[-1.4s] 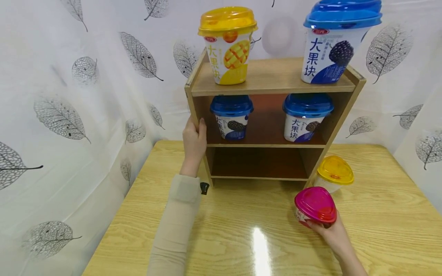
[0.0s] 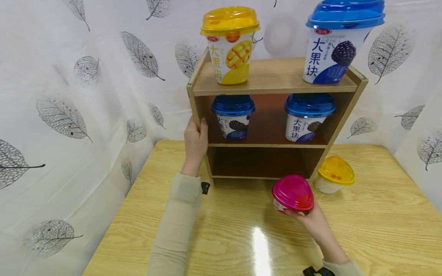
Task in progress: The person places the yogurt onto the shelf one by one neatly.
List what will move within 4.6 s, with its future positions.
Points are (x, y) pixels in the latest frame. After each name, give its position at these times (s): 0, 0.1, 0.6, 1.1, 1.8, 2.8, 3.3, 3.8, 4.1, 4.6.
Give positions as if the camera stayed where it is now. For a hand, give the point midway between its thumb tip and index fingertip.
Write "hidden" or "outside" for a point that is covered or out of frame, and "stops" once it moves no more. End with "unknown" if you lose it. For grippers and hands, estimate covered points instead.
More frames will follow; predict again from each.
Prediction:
pink-lidded strawberry yogurt cup: (292, 195) (290, 193) (275, 183) (258, 174) (241, 166) (237, 162) stops
right hand: (292, 198) (290, 197) (276, 187) (260, 180) (244, 171) (242, 161) (248, 168) (236, 177) stops

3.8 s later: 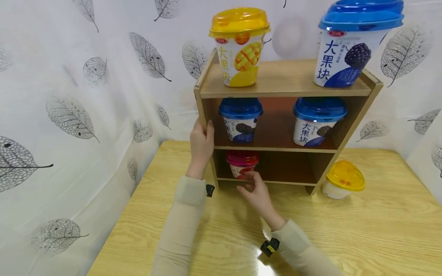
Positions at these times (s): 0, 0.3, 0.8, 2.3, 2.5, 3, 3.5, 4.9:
right hand: (241, 180) (239, 178) (238, 178) (321, 189) (336, 190) (347, 170) (336, 177) (330, 168)

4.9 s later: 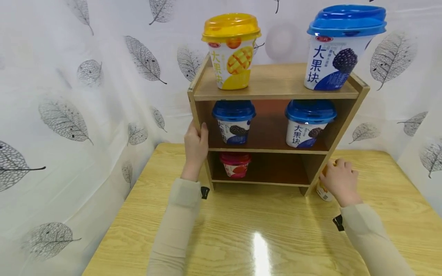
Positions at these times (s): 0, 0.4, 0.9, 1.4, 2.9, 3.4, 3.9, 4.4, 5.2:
yellow-lidded mango yogurt cup: (334, 182) (339, 186) (343, 191) (344, 190) (341, 191) (343, 191) (340, 189) (342, 193) (317, 188)
right hand: (323, 169) (326, 175) (331, 176) (336, 177) (348, 181) (358, 190) (349, 190) (350, 190) (323, 188)

